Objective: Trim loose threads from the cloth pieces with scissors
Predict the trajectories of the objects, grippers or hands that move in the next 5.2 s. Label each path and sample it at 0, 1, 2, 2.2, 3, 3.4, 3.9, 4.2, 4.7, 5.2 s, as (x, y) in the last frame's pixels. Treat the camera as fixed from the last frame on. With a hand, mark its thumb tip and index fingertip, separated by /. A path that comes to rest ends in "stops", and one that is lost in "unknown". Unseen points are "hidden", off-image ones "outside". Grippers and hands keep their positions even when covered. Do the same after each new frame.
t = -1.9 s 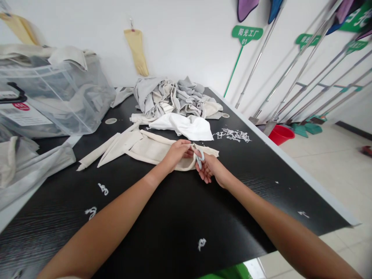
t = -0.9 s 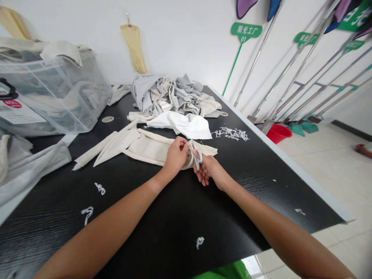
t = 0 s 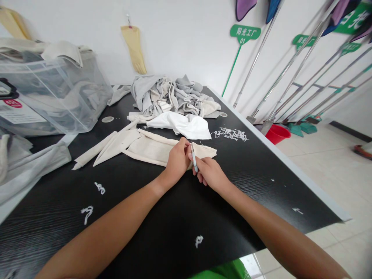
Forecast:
gray-handled scissors: (194, 158) (196, 158) (201, 157) (202, 161) (214, 150) (213, 154) (205, 134) (201, 139) stops
left hand: (191, 147)/(192, 149) (193, 148)/(192, 150) (189, 146)/(191, 146) (188, 145)/(189, 145) (201, 147)/(201, 152) (199, 147)/(199, 150) (194, 139)/(192, 142) (194, 144)/(196, 146) (194, 145)/(194, 146) (193, 142)/(195, 142)
right hand: (192, 155)/(196, 176) (194, 155)/(197, 177) (197, 153)/(203, 174) (197, 158)/(207, 177) (213, 155)/(220, 162) (213, 158)/(221, 166) (202, 136)/(208, 149) (199, 138)/(204, 151) (201, 139)/(210, 149) (201, 141)/(211, 152)

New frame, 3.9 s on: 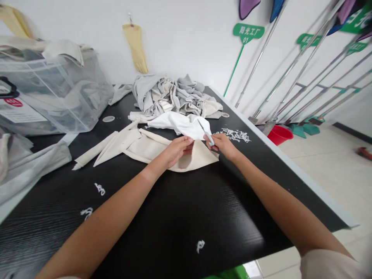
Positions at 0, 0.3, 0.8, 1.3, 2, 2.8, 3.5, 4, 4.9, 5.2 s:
gray-handled scissors: (208, 136) (204, 140) (206, 140) (206, 142) (205, 143) (206, 150) (203, 153) stops
left hand: (197, 141)/(194, 144) (197, 145)/(198, 148) (197, 147)/(196, 147) (195, 144)/(197, 143) (197, 143)/(200, 144) (190, 142)/(191, 143) stops
right hand: (205, 138)/(211, 151) (202, 140)/(206, 153) (204, 141)/(213, 151) (203, 143)/(213, 154) (203, 143)/(212, 155) (204, 153)/(216, 158) (202, 156)/(218, 159) (201, 157)/(216, 160) (200, 156)/(214, 161) (198, 157)/(213, 161)

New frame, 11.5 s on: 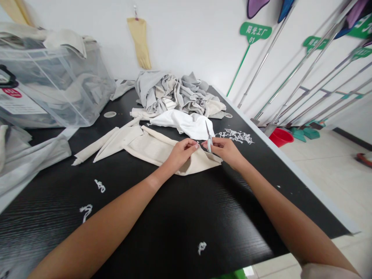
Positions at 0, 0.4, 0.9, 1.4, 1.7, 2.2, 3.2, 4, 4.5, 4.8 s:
gray-handled scissors: (209, 142) (206, 145) (205, 147) (213, 146) (217, 146) (216, 142) (217, 138) stops
left hand: (200, 146)/(198, 147) (198, 143)/(197, 150) (196, 144)/(197, 147) (200, 160)/(202, 157) (195, 153)/(197, 151) (201, 156)/(203, 155) (201, 151)/(203, 147) (208, 146)/(205, 142) (207, 139)/(204, 148) (208, 144)/(208, 143)
right hand: (204, 147)/(204, 150) (201, 153)/(203, 155) (202, 155)/(205, 158) unknown

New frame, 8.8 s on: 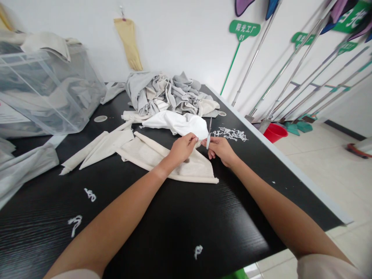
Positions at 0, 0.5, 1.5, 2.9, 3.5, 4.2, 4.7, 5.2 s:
gray-handled scissors: (209, 138) (208, 138) (202, 146) (199, 145) stops
left hand: (197, 139)/(198, 143) (200, 142)/(200, 144) (193, 135)/(194, 137) stops
right hand: (201, 142)/(202, 146) (202, 142)/(205, 147) (200, 147)/(208, 156) (197, 148)/(207, 157) stops

